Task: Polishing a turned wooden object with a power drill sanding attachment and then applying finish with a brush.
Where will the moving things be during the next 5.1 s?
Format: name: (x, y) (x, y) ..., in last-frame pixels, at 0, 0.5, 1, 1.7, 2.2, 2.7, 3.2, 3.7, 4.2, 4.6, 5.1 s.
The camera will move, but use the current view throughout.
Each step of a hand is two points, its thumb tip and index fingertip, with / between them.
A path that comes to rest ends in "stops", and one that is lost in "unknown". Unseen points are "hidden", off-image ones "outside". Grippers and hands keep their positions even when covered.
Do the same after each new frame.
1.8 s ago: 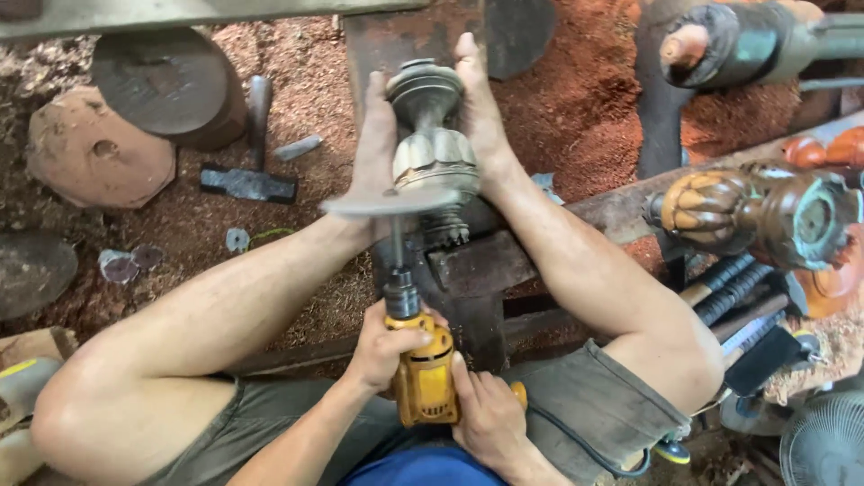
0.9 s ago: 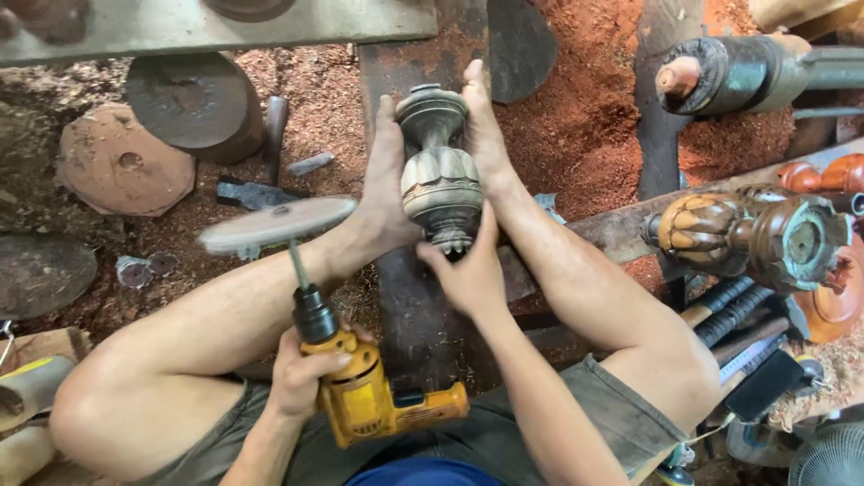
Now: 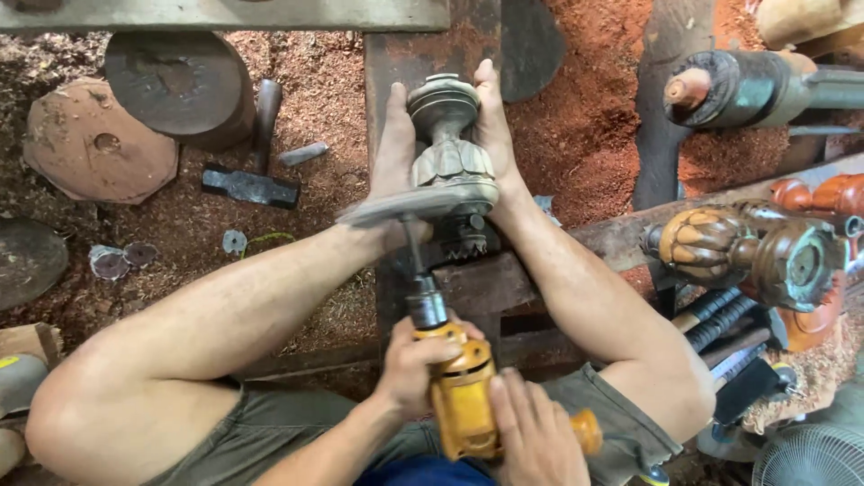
yellow power drill with sanding disc: (460, 364) (468, 361) (444, 355) (466, 366) (475, 382) (507, 407) (448, 388) (502, 411) (433, 359) (495, 346) (425, 355)
left hand: (451, 349)/(461, 332) (464, 347)/(471, 320) (439, 347)/(448, 320) (454, 354)/(464, 329) (464, 368)/(479, 342) (513, 385)/(513, 366) (439, 373)/(447, 355) (511, 386)/(505, 368) (429, 344)/(443, 334) (514, 322)/(503, 308) (423, 339)/(430, 325)
right hand: (505, 433)/(503, 378) (498, 414)/(502, 367) (487, 410)/(478, 360) (515, 430)/(500, 371) (532, 452)/(512, 396) (504, 444)/(529, 414) (502, 459)/(490, 397) (491, 448)/(524, 419) (478, 433)/(472, 367) (479, 418)/(531, 363) (464, 444)/(465, 360)

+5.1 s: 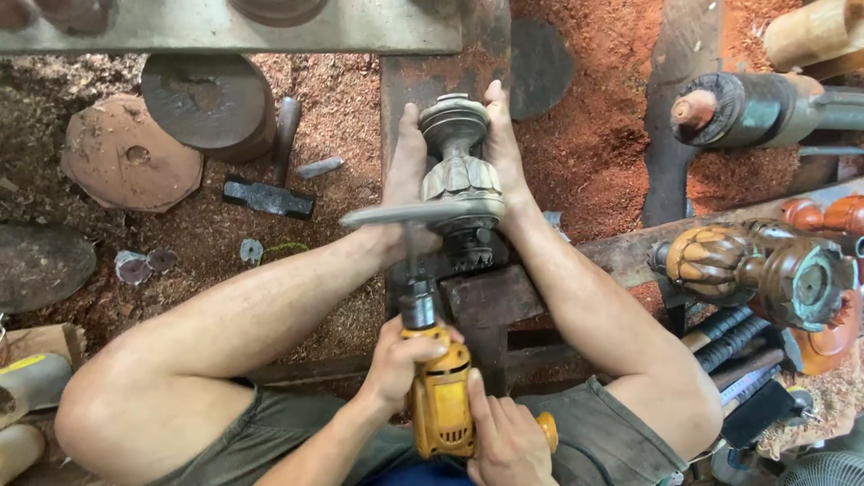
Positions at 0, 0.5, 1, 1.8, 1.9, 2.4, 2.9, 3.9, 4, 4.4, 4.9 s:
yellow power drill with sanding disc: (441, 364) (465, 340) (476, 305) (473, 308) (461, 318) (379, 389) (373, 398) (491, 324) (477, 329) (440, 356) (510, 345)
unfinished gray carved wooden piece: (460, 178) (460, 178) (460, 178) (460, 178) (460, 178) (443, 200) (443, 200) (477, 201) stops
left hand: (440, 349)/(447, 336) (468, 310)/(469, 301) (484, 269)/(480, 269) (483, 275)/(479, 270) (468, 286)/(464, 281) (372, 371)/(384, 361) (375, 376)/(375, 358) (503, 289)/(490, 287) (493, 297)/(482, 298) (454, 327)/(456, 327) (529, 314)/(511, 302)
right hand: (478, 454)/(480, 371) (493, 430)/(506, 346) (490, 401)/(518, 304) (484, 405)/(512, 312) (483, 420)/(501, 322) (420, 288)/(496, 226) (476, 251)/(450, 255) (499, 417)/(527, 351) (488, 431)/(520, 358) (481, 434)/(489, 385) (521, 446)/(547, 376)

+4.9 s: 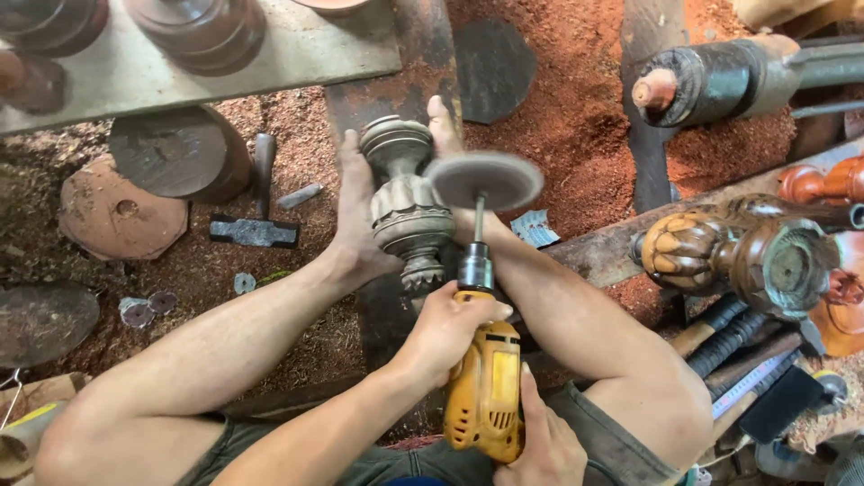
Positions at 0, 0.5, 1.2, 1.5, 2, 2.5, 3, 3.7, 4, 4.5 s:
yellow power drill with sanding disc: (491, 340) (414, 364) (472, 373) (413, 378) (482, 376) (441, 385) (459, 382) (434, 387) (431, 395) (477, 404)
left hand: (504, 307)/(489, 296) (413, 334)/(414, 328) (484, 347)/(470, 329) (410, 351)/(415, 340) (494, 352)/(485, 338) (445, 363)/(444, 347) (467, 359)/(467, 339) (441, 367)/(441, 348) (425, 377)/(432, 360) (478, 377)/(479, 367)
right hand: (515, 442)/(532, 369) (467, 455)/(463, 375) (490, 455)/(514, 392) (461, 444)/(461, 386) (484, 455)/(512, 399) (470, 453)/(481, 398) (466, 453)/(489, 398) (449, 457)/(473, 403) (485, 485)/(475, 409) outside/(525, 414)

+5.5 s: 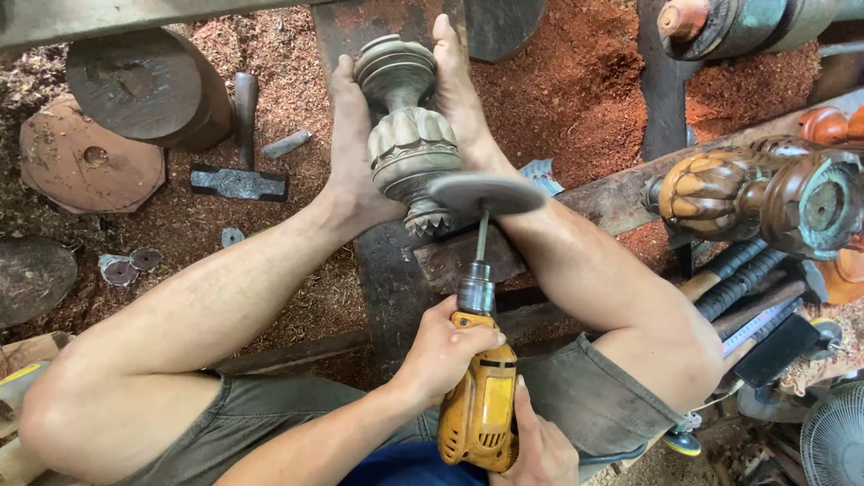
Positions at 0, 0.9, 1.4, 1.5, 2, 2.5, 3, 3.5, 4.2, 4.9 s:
yellow power drill with sanding disc: (489, 362) (460, 385) (489, 370) (468, 369) (434, 387) (499, 366) (452, 366) (439, 357) (356, 378) (394, 365)
left hand: (497, 335)/(486, 321) (458, 361)/(457, 347) (498, 343)/(483, 325) (475, 346)/(464, 330) (419, 369)/(436, 356) (502, 339)/(490, 327) (454, 343)/(449, 320) (423, 344)/(433, 320) (344, 376)/(353, 342) (381, 355)/(391, 331)
right hand: (485, 440)/(525, 380) (481, 455)/(505, 393) (497, 452)/(532, 385) (488, 446)/(515, 384) (492, 459)/(481, 395) (497, 434)/(536, 379) (475, 432)/(497, 376) (495, 414)/(473, 361) (401, 221)/(466, 161) (423, 448)/(444, 340)

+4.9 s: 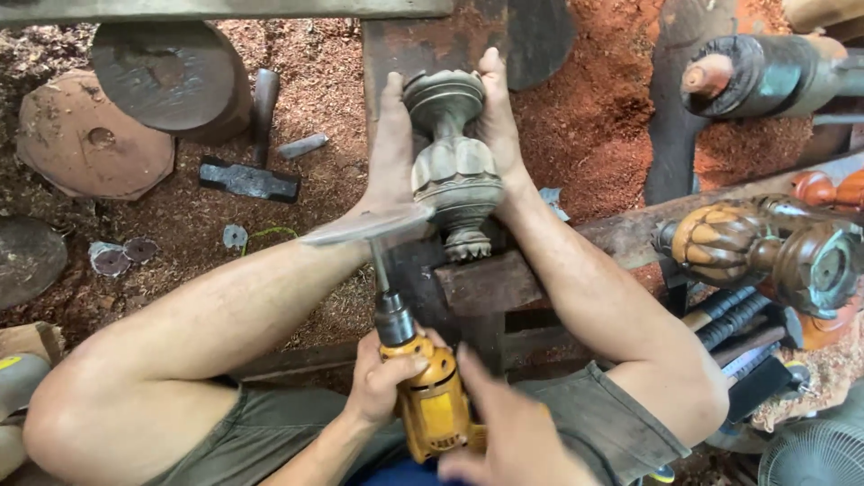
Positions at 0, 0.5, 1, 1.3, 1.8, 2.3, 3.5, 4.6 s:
yellow power drill with sanding disc: (427, 373) (468, 369) (482, 361) (475, 370) (437, 364) (450, 362) (492, 349) (440, 357)
left hand: (416, 362)/(424, 338) (480, 354)/(481, 330) (504, 338)/(493, 328) (498, 347)/(487, 334) (439, 352)/(446, 330) (459, 346)/(462, 325) (517, 328)/(505, 309) (450, 336)/(446, 311)
right hand: (448, 457)/(477, 351) (472, 432)/(503, 376) (441, 433)/(509, 378) (442, 436)/(505, 378) (461, 434)/(478, 368) (471, 430)/(490, 364) (460, 421)/(519, 363) (462, 426)/(483, 352)

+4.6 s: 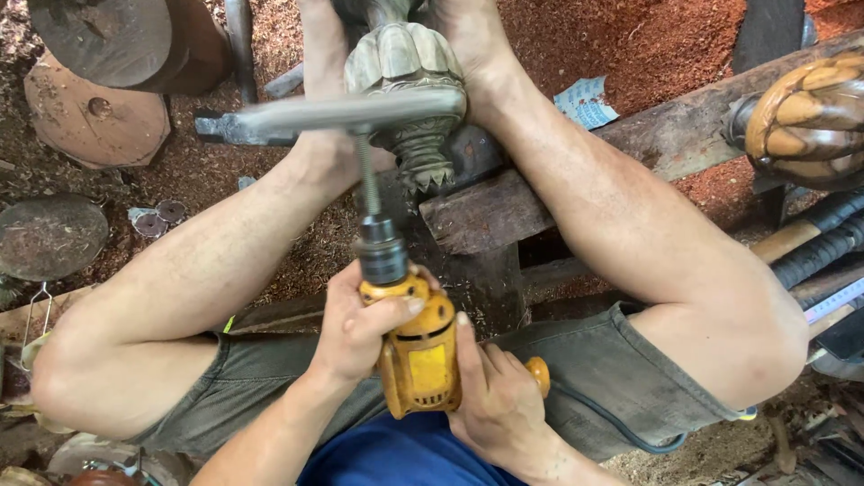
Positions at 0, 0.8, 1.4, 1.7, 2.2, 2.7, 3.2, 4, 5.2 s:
yellow power drill with sanding disc: (416, 324) (368, 345) (510, 294) (443, 252) (374, 218) (384, 267) (395, 299) (305, 359) (428, 310)
unfinished gray carved wooden piece: (402, 68) (402, 68) (402, 68) (402, 68) (402, 68) (402, 68) (402, 68) (421, 121) outside
left hand: (414, 303)/(414, 275) (352, 337)/(351, 296) (525, 270)/(509, 227) (453, 226)/(444, 196) (355, 186)/(364, 145) unknown
right hand: (459, 393)/(467, 317) (444, 395)/(424, 345) (498, 356)/(544, 317) (487, 359)/(502, 271) outside/(401, 61) (406, 102)/outside outside (403, 208)/(496, 137) outside

